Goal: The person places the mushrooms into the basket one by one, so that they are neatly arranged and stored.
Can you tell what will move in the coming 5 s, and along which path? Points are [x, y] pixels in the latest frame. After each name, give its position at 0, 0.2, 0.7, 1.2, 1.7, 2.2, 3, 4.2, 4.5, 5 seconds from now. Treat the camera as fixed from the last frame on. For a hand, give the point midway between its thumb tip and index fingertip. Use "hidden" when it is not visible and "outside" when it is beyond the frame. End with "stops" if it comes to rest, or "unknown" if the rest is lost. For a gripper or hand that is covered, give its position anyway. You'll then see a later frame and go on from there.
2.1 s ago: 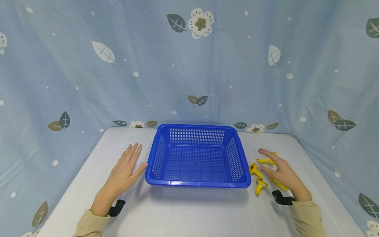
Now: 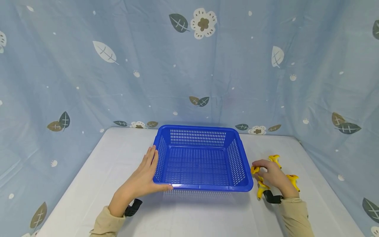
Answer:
yellow chanterelle mushroom: [256, 172] [257, 171] [256, 168] [257, 164] [260, 156] [258, 150] [238, 139] [195, 137] [187, 137] [182, 140]
right hand: [255, 171] [255, 169] [255, 164] [256, 161] [259, 153] [257, 146] [237, 135] [193, 133] [186, 134] [180, 138]

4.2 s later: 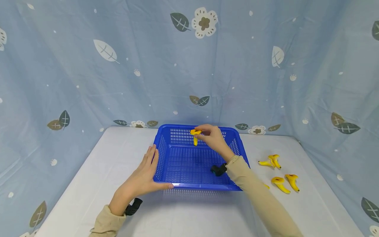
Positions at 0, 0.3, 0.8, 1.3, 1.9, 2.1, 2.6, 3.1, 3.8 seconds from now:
yellow chanterelle mushroom: [195, 136] [188, 137] [182, 140] [182, 145] [182, 150] [182, 152] stops
right hand: [193, 133] [186, 133] [180, 137] [180, 142] [180, 148] stops

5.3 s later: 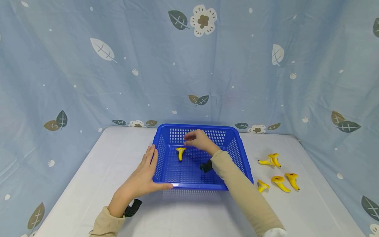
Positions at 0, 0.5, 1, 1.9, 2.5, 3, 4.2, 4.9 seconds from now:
yellow chanterelle mushroom: [262, 186] [262, 186] [262, 186] [262, 186] [262, 186] [260, 189] [261, 184] [262, 170]
right hand: [182, 141] [186, 130] [196, 128] [262, 141] [262, 172] [258, 181] [259, 178] [259, 163]

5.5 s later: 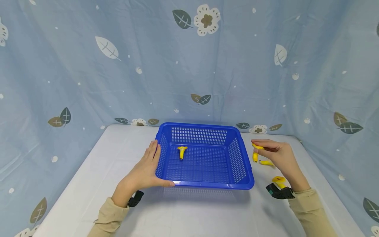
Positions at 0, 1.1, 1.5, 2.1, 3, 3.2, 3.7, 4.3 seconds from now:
yellow chanterelle mushroom: [256, 152] [218, 130] [205, 132] [200, 141] [197, 151] stops
right hand: [254, 147] [213, 125] [201, 128] [196, 138] [194, 150] stops

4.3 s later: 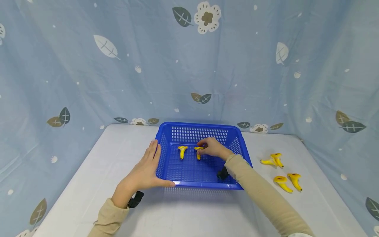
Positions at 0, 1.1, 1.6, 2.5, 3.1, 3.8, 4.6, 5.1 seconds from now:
right hand: [195, 150] [206, 130] [231, 121] [278, 141] [275, 150] [273, 158] [274, 160] [274, 156]

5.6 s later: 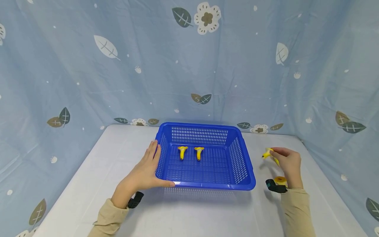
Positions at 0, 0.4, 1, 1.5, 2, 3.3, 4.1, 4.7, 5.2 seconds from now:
yellow chanterelle mushroom: [267, 153] [267, 147] [260, 138] [244, 127] [225, 123] [213, 150] [215, 153] stops
right hand: [272, 150] [272, 145] [264, 136] [248, 123] [228, 120] [213, 147] [213, 151] stops

